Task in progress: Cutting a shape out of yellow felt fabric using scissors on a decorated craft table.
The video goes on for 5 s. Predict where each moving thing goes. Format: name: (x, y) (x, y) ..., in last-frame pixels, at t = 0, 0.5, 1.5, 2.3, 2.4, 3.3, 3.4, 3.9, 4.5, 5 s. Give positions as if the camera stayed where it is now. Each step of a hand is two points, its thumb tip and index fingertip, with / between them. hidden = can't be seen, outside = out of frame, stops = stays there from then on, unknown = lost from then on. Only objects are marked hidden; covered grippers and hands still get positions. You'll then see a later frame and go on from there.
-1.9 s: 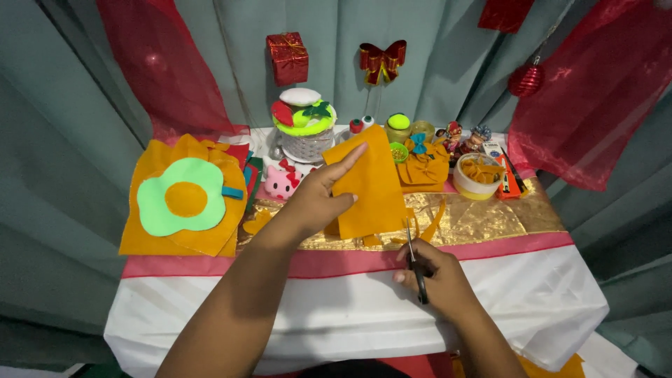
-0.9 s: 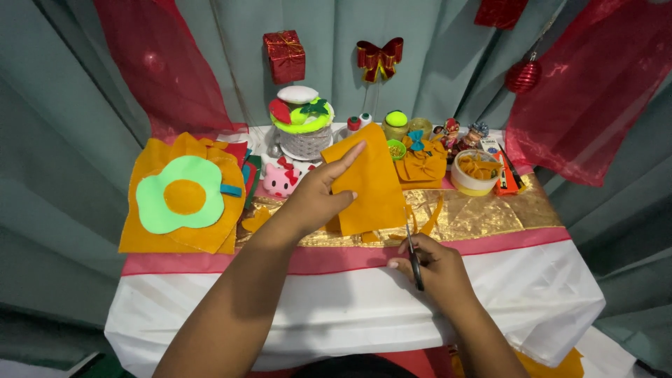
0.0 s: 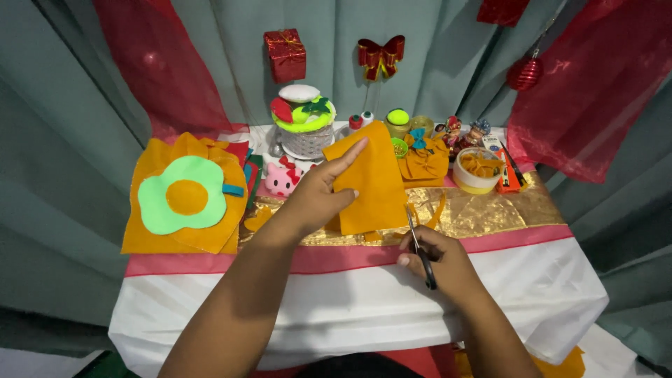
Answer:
black-handled scissors: (420, 250) (416, 241) (416, 240) (427, 247) (426, 245) (424, 238) (423, 235) (420, 230) (426, 235) (422, 226)
left hand: (353, 197)/(364, 139) (355, 195)/(361, 136) (366, 203)/(360, 138) (369, 200)/(364, 136) (370, 202)/(365, 136) (372, 210)/(375, 146) stops
right hand: (397, 257)/(402, 246) (390, 249)/(396, 238) (390, 249)/(401, 241) (407, 258)/(411, 251) (405, 257)/(408, 249) (397, 250)/(401, 236) (394, 247)/(399, 233) (392, 241)/(400, 226) (398, 245)/(408, 234) (394, 237)/(401, 222)

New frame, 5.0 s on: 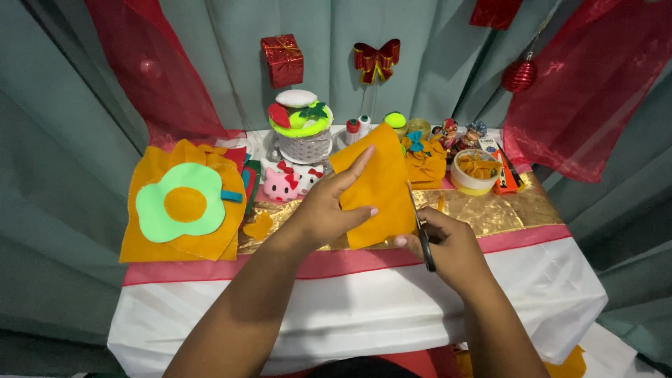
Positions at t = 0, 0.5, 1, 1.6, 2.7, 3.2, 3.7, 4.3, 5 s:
yellow felt piece: (377, 188) (377, 189) (382, 193) (386, 199) (395, 213) (361, 198) (352, 185) (384, 204) (364, 194)
black-handled scissors: (421, 228) (422, 233) (422, 220) (425, 218) (448, 201) (418, 225) (459, 219) (446, 154) (425, 177)
left hand: (371, 215)/(373, 148) (373, 215)/(373, 148) (375, 219)/(380, 152) (379, 226)/(386, 160) (387, 245)/(390, 162) (350, 182)/(332, 128) (334, 169)/(326, 121) (384, 216)/(388, 198) (356, 171)/(364, 162)
right hand: (393, 240)/(400, 225) (394, 242)/(403, 228) (391, 226)/(399, 213) (395, 225)/(403, 214) (403, 213)/(423, 195) (386, 245)/(399, 222) (417, 218)/(439, 196) (408, 165)/(437, 144) (394, 179)/(420, 156)

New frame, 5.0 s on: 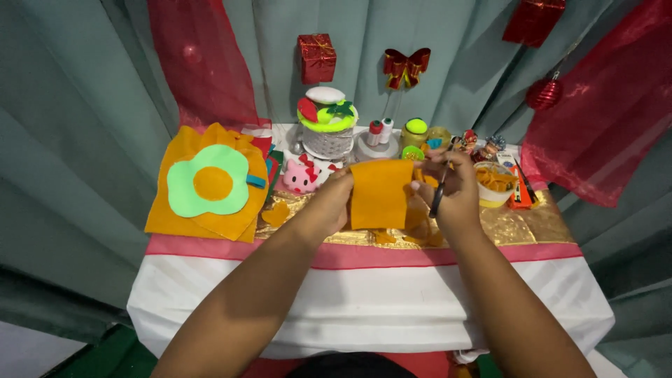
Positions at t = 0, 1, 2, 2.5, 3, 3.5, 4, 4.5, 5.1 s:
yellow felt piece: (380, 194) (390, 192) (420, 191) (420, 184) (411, 176) (403, 186) (406, 187) (410, 187) (411, 184)
black-handled scissors: (441, 184) (450, 178) (477, 163) (481, 167) (483, 172) (468, 168) (475, 169) stops
left hand: (374, 171)/(383, 164) (375, 185)/(381, 173) (396, 220)/(410, 196) (406, 209)/(399, 198) (379, 178)/(372, 140) (388, 189)/(391, 174) (390, 202)/(397, 165) (385, 203)/(393, 164) (388, 203)/(391, 159)
right hand: (411, 183)/(438, 163) (427, 179)/(441, 171) (454, 163)/(479, 149) (457, 158)/(485, 147) (456, 161)/(484, 149) (435, 170)/(460, 154) (442, 171)/(470, 157) stops

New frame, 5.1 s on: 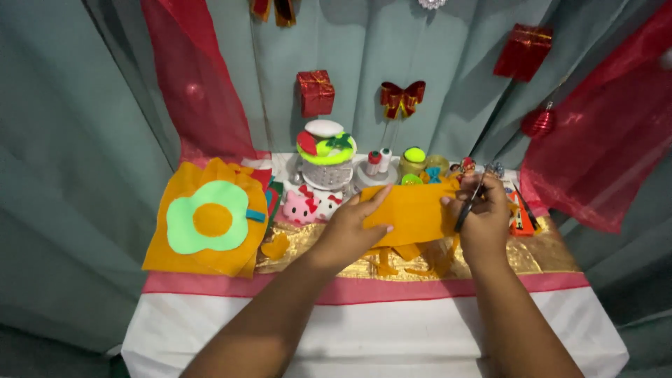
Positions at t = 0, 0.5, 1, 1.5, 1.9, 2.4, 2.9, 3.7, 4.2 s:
yellow felt piece: (410, 214) (407, 216) (408, 218) (401, 203) (401, 206) (399, 205) (396, 204) (400, 207) (400, 208)
black-handled scissors: (471, 200) (476, 205) (488, 198) (437, 308) (429, 269) (429, 265) (427, 264) (430, 260) (433, 255)
left hand: (387, 234)/(389, 190) (383, 234)/(387, 188) (383, 235)/(386, 184) (378, 219)/(378, 166) (379, 221)/(380, 168) (377, 219)/(377, 167) (377, 219)/(376, 167) (379, 223)/(379, 170) (383, 233)/(380, 175)
right hand: (441, 201)/(469, 186) (444, 198)/(473, 182) (453, 197)/(480, 179) (416, 319)/(423, 304) (405, 274)/(413, 274) (402, 272)/(414, 272) (400, 274)/(414, 270) (402, 266)/(415, 267) (405, 261)/(413, 250)

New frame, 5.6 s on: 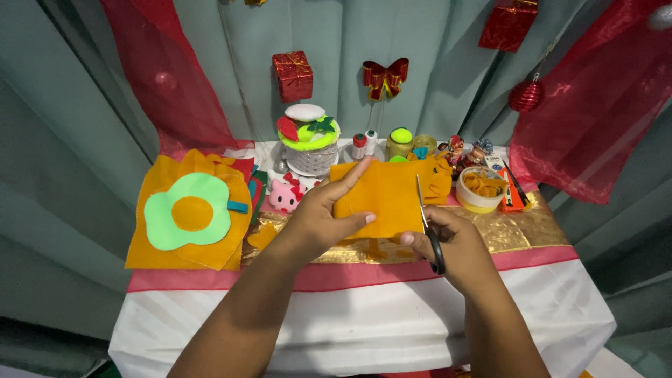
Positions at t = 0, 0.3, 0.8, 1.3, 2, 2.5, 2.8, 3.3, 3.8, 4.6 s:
yellow felt piece: (380, 200) (380, 198) (381, 202) (380, 201) (380, 202) (366, 183) (351, 176) (360, 156) (371, 194) (389, 218)
black-handled scissors: (427, 227) (426, 227) (428, 221) (427, 216) (431, 210) (421, 239) (404, 256) (404, 251) (419, 171) (419, 169)
left hand: (375, 226)/(371, 163) (376, 227)/(370, 162) (378, 227)/(375, 164) (377, 227)/(374, 164) (377, 228)/(375, 166) (365, 208)/(363, 159) (354, 190)/(358, 151) (359, 168)/(357, 127) (375, 200)/(332, 127) (365, 178)/(376, 161)
right hand: (395, 235)/(401, 226) (394, 235)/(401, 225) (389, 224)/(397, 216) (391, 220)/(400, 214) (402, 219)/(414, 213) (393, 244)/(403, 222) (375, 270)/(391, 244) (390, 250)/(397, 232) (391, 177)/(413, 158) (389, 185)/(403, 151)

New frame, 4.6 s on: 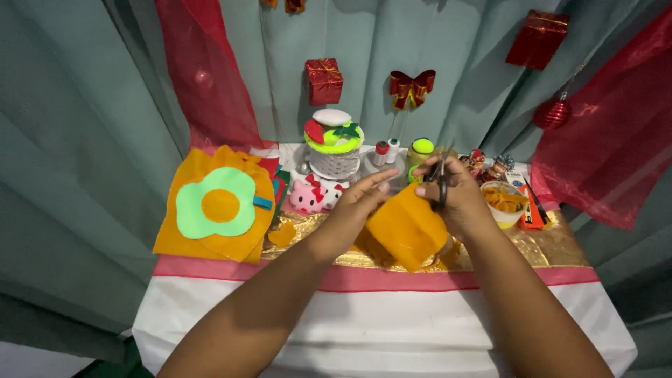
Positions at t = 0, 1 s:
yellow felt piece: (408, 226) (397, 209)
left hand: (389, 185)/(400, 169) (400, 185)/(398, 200)

